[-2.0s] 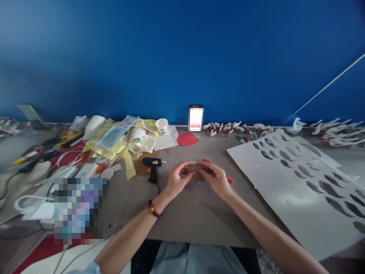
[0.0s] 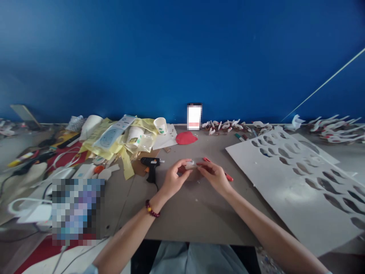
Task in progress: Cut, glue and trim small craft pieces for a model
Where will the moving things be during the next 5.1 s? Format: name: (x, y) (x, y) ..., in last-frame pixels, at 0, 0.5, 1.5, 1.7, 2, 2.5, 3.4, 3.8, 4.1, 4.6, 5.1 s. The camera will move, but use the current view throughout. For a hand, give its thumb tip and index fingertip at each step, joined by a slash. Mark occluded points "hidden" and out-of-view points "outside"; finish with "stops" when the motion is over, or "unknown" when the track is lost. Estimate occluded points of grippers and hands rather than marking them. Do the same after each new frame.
small brown cardboard piece: (192, 167) (194, 174) stops
left hand: (191, 170)/(191, 162) (193, 171)/(195, 168) (193, 170)/(195, 171) (195, 172)/(195, 176) (196, 175)/(191, 176) (194, 172)/(193, 172) (196, 173)/(195, 173) stops
right hand: (199, 168)/(196, 165) (198, 169)/(198, 169) (199, 169)/(196, 169) (199, 170)/(195, 169) (199, 171)/(195, 169) (197, 170)/(195, 171) (197, 172)/(194, 170) (197, 173)/(194, 173) (197, 172)/(196, 174) stops

